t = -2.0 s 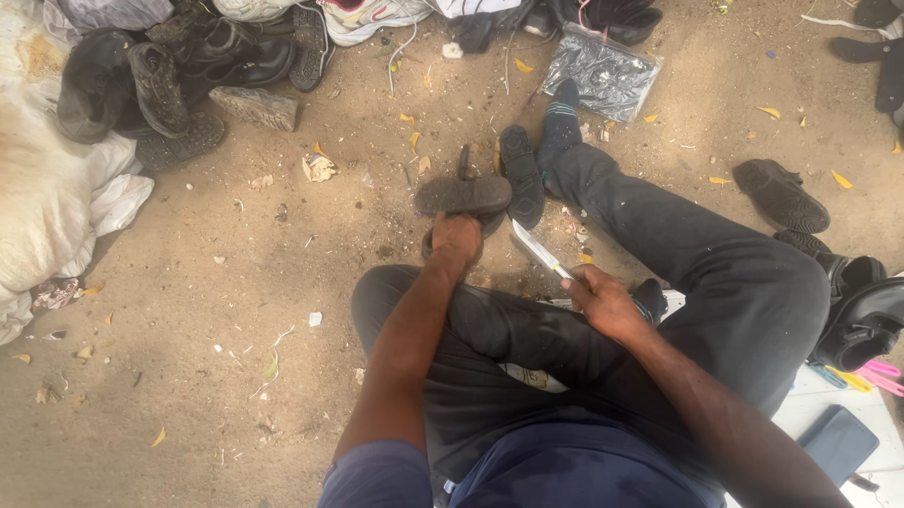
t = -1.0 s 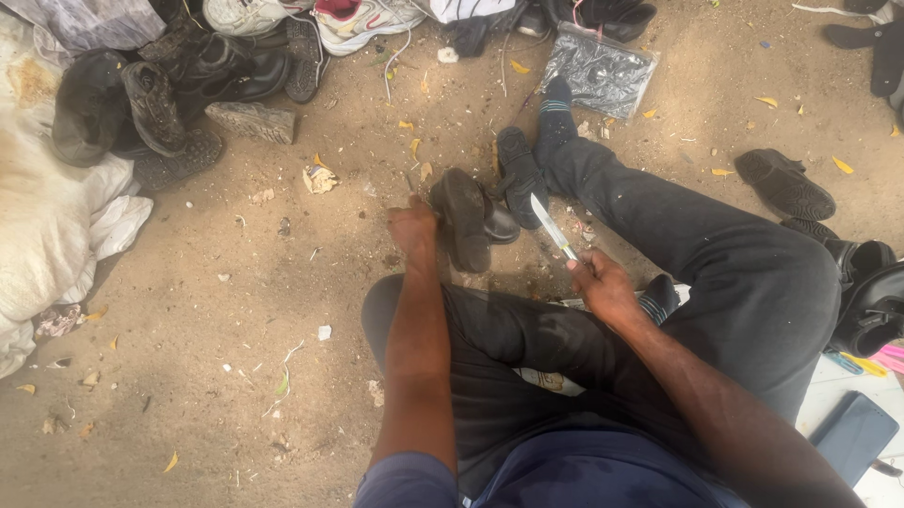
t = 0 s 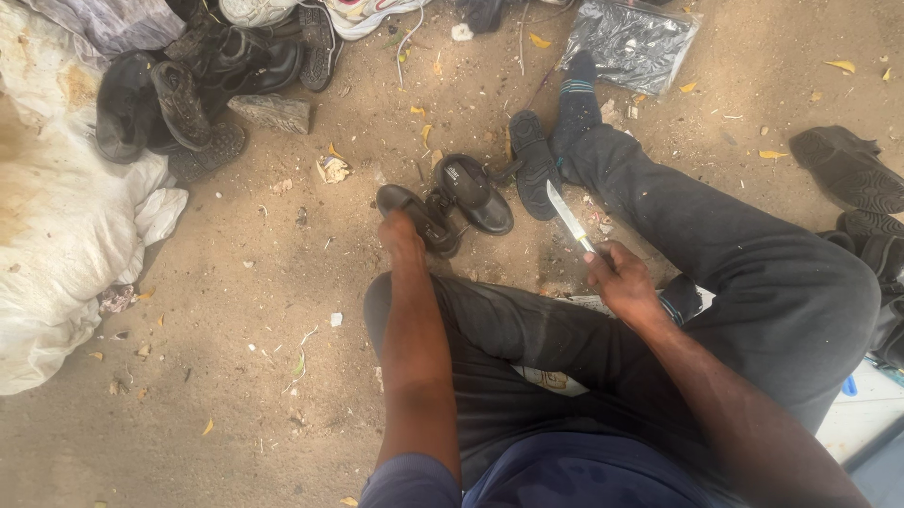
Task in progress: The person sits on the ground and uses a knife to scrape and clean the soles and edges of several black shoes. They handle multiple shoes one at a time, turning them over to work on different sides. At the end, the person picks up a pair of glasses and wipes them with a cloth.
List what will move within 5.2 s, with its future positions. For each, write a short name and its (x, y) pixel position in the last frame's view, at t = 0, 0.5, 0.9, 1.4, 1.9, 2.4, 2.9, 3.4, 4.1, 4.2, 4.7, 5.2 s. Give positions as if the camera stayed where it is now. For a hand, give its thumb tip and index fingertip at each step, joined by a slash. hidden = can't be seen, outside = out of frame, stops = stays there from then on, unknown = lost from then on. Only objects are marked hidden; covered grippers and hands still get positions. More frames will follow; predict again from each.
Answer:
knife with white and yellow handle: (576, 229) (575, 230) (577, 231) (570, 235) (557, 252) (540, 248) (518, 245) (471, 213) (548, 208) (556, 225) (554, 247) (541, 215)
black strap shoe: (418, 219) (431, 201) (435, 188) (432, 190) (450, 192) (437, 194) (441, 195) (437, 197) (439, 199) (439, 201) (448, 204) (430, 198)
left hand: (395, 210)/(400, 213) (406, 199)/(407, 199) (456, 193)/(442, 163) (462, 203)/(457, 192) (483, 189)/(471, 192) (447, 211)/(446, 220) (446, 203)/(443, 216) (440, 211)/(440, 224) (435, 215)/(434, 224) (435, 213)/(434, 222) (451, 216)/(445, 218) (434, 210)/(429, 213)
right hand: (587, 254)/(589, 257) (587, 254)/(590, 258) (586, 258)/(594, 256) (581, 264)/(590, 259) (580, 298)/(581, 291) (545, 269)/(554, 261) (530, 263)/(536, 257) (480, 207)/(467, 221) (562, 213)/(542, 230) (570, 231)/(548, 248) (568, 263)/(548, 272) (543, 221)/(544, 219)

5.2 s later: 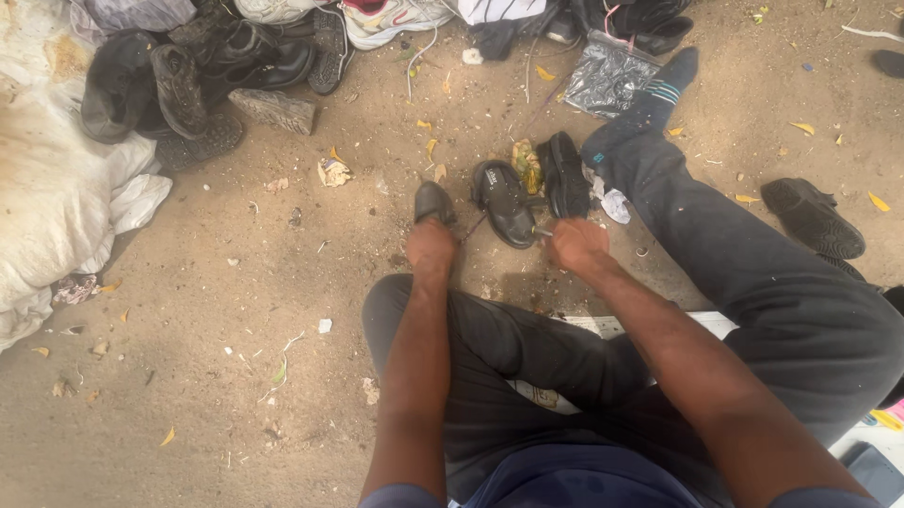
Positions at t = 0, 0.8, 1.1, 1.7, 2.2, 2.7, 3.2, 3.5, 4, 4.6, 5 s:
knife with white and yellow handle: (545, 234) (533, 126) (532, 250) (525, 240) (515, 222) (514, 231) (508, 244) (499, 249) (526, 293) stops
black strap shoe: (434, 216) (479, 215) (477, 211) (485, 220) (490, 212) (491, 212) (492, 212) (493, 214) (510, 229) (527, 236) (526, 230)
black strap shoe: (504, 203) (499, 115) (488, 115) stops
left hand: (440, 227)/(434, 229) (477, 234)/(472, 238) (488, 231)/(485, 224) (495, 226)/(486, 233) (493, 222)/(491, 221) (492, 221)/(490, 222) (492, 220)/(488, 222) (489, 217)/(485, 219) (510, 224)/(509, 224) (524, 227)/(528, 230) (543, 251)/(544, 245)
right hand: (547, 239)/(547, 238) (546, 150)/(552, 156) (537, 264)/(539, 268) (533, 259)/(536, 248) (516, 232)/(521, 231) (517, 241)/(520, 248) (513, 257)/(507, 262) (494, 261)/(495, 275) (529, 308)/(532, 302) (520, 290)/(513, 294) (522, 290)/(516, 290)

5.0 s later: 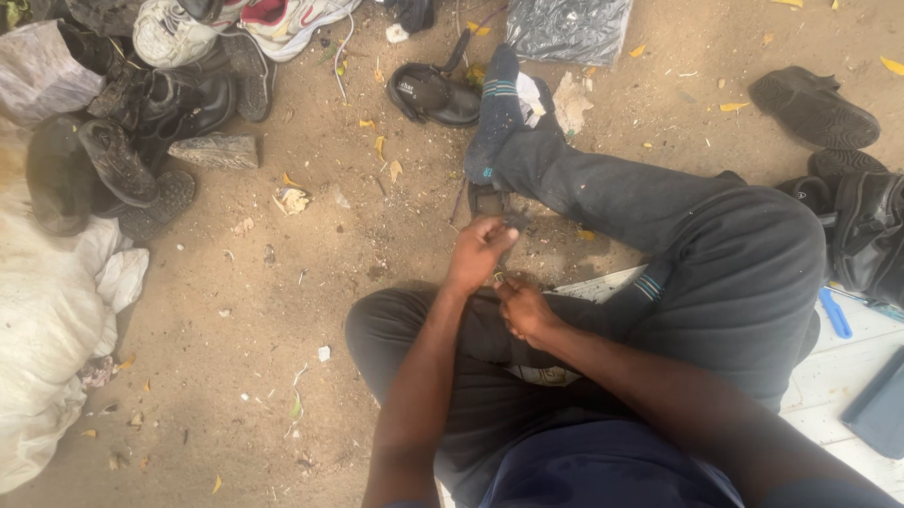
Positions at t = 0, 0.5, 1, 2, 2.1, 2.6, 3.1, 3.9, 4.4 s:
knife with white and yellow handle: (500, 279) (515, 257) (533, 276) (514, 278) (528, 277) (513, 227) (506, 226) (546, 222) (527, 231)
black strap shoe: (487, 219) (499, 222) (508, 215) (499, 229) (494, 228) (452, 226) stops
left hand: (511, 238)/(511, 230) (522, 230)/(519, 229) (519, 207)/(520, 202) (491, 242)/(494, 241) (506, 253)/(505, 250) (489, 212)/(483, 208) (486, 213)/(485, 208) (497, 224)/(481, 207) (492, 210)/(483, 210)
right hand: (497, 283)/(494, 281) (505, 266)/(502, 276) (532, 303)/(528, 307) (519, 298)/(521, 303) (525, 289)/(526, 301) (519, 235)/(526, 249) (517, 235)/(528, 243) (556, 237)/(562, 238) (540, 247)/(547, 249)

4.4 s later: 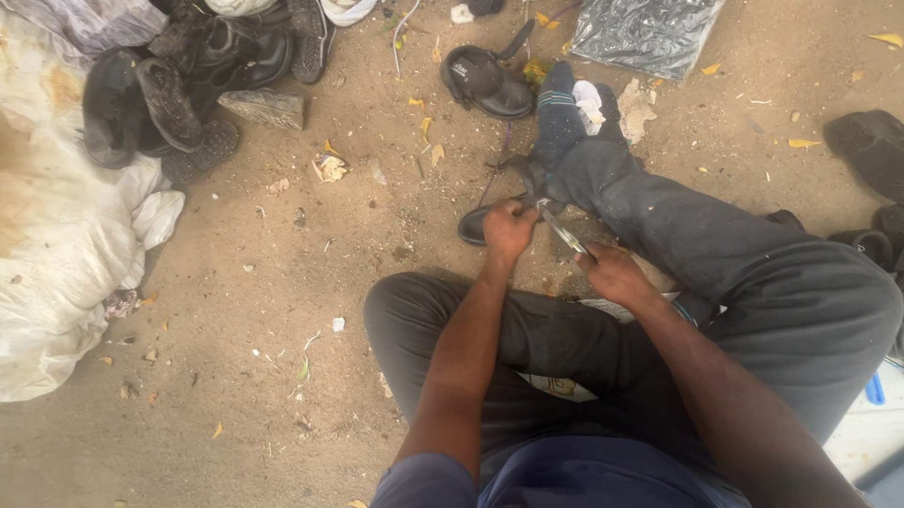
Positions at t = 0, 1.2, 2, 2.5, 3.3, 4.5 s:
knife with white and yellow handle: (566, 236) (531, 241) (532, 234) (526, 271) (543, 242) (539, 233)
black strap shoe: (497, 220) (505, 213) (507, 212) (507, 215) (523, 220) (527, 229)
left hand: (533, 209)/(524, 208) (511, 202)/(507, 205) (499, 200)/(494, 203) (517, 206)/(510, 210) (532, 227)/(530, 226) (513, 216)/(505, 206)
right hand: (578, 254)/(584, 257) (533, 261)/(538, 265) (536, 245)/(541, 242) (532, 291)/(533, 288) (544, 256)/(545, 261) (545, 241)/(550, 224)

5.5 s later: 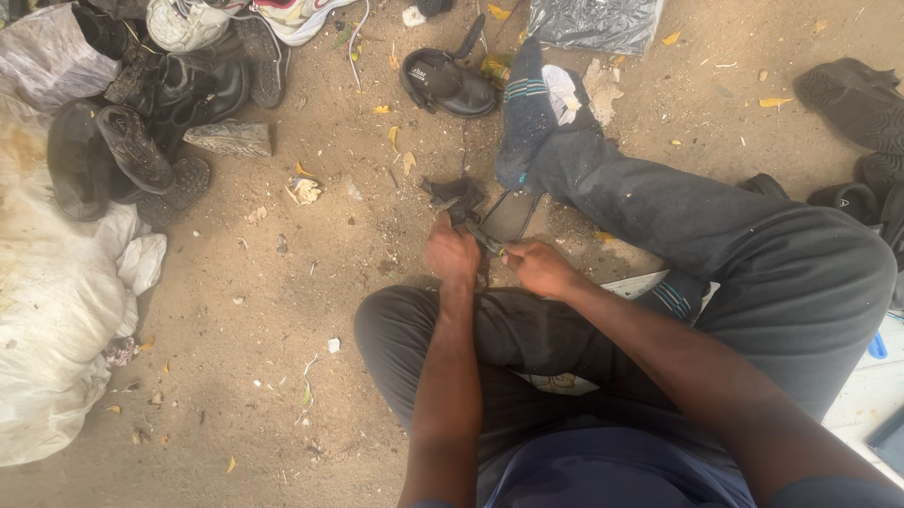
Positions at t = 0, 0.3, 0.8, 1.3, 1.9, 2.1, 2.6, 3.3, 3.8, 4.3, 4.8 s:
knife with white and yellow handle: (490, 244) (500, 265) (533, 251) (530, 247) (548, 186) (557, 188) (580, 192) (547, 220) (536, 208) (544, 238) (517, 227)
black strap shoe: (501, 226) (501, 231) (505, 226) (508, 232) (499, 230) (507, 225) (487, 244) hidden hidden hidden hidden
black strap shoe: (449, 85) (449, 85) (449, 85) (449, 85) (449, 85) (449, 85) (449, 85) (450, 68) (459, 218) (472, 214) (473, 211)
left hand: (457, 226)/(453, 219) (424, 240)/(423, 238) (494, 216)/(480, 216) (492, 229)/(477, 223) (565, 280)/(545, 265) (484, 230)/(472, 228) (457, 247)/(459, 251) (438, 102)/(437, 78) (475, 229)/(466, 239) (490, 223)/(484, 221) (491, 218)/(491, 217)
right hand: (504, 256)/(503, 245) (518, 274)/(513, 266) (552, 271)/(548, 249) (548, 264)/(545, 250) (551, 229)/(548, 208) (693, 108)/(704, 89) (580, 222)/(582, 209) (555, 240)/(560, 232) (547, 234)/(550, 217) (557, 258)/(555, 238) (529, 253)/(527, 225)

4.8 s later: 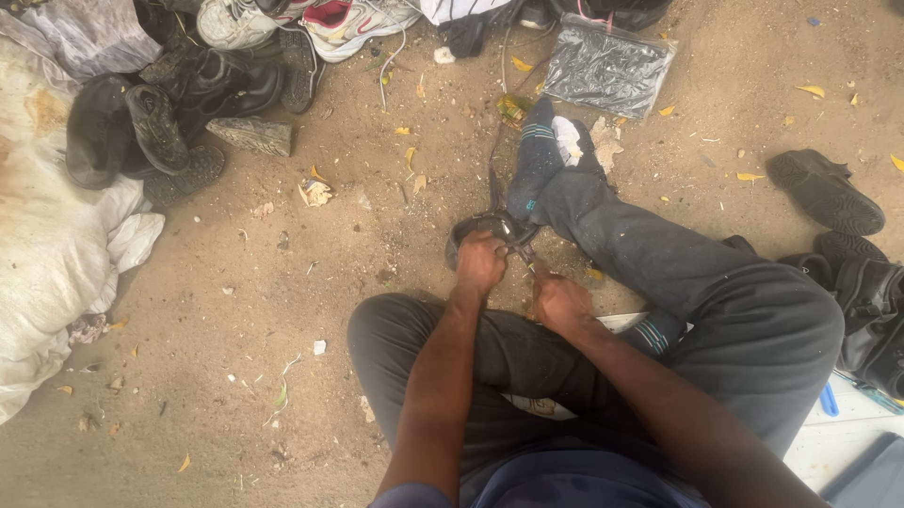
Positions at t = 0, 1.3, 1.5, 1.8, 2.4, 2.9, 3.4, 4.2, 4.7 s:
knife with white and yellow handle: (527, 257) (507, 273) (499, 264) (499, 283) (526, 286) (550, 289) (551, 288) (541, 304) (563, 302)
black strap shoe: (490, 236) (497, 231) (502, 229) (503, 234) (529, 243) (539, 250) (552, 252) (563, 252) (572, 257)
left hand: (502, 245)/(502, 245) (497, 237)/(495, 232) (492, 228)/(491, 223) (498, 229)/(494, 222) (540, 259)/(534, 253) (548, 255)/(549, 253) (553, 243)/(551, 240) (553, 233)/(550, 231) (549, 268)/(549, 265)
right hand: (536, 283)/(537, 256) (508, 285)/(514, 267) (502, 280)/(500, 269) (503, 296)/(504, 280) (541, 279)/(538, 263) (548, 303)/(548, 296) (546, 300)/(545, 294) (535, 302)/(536, 303) (559, 315)/(559, 312)

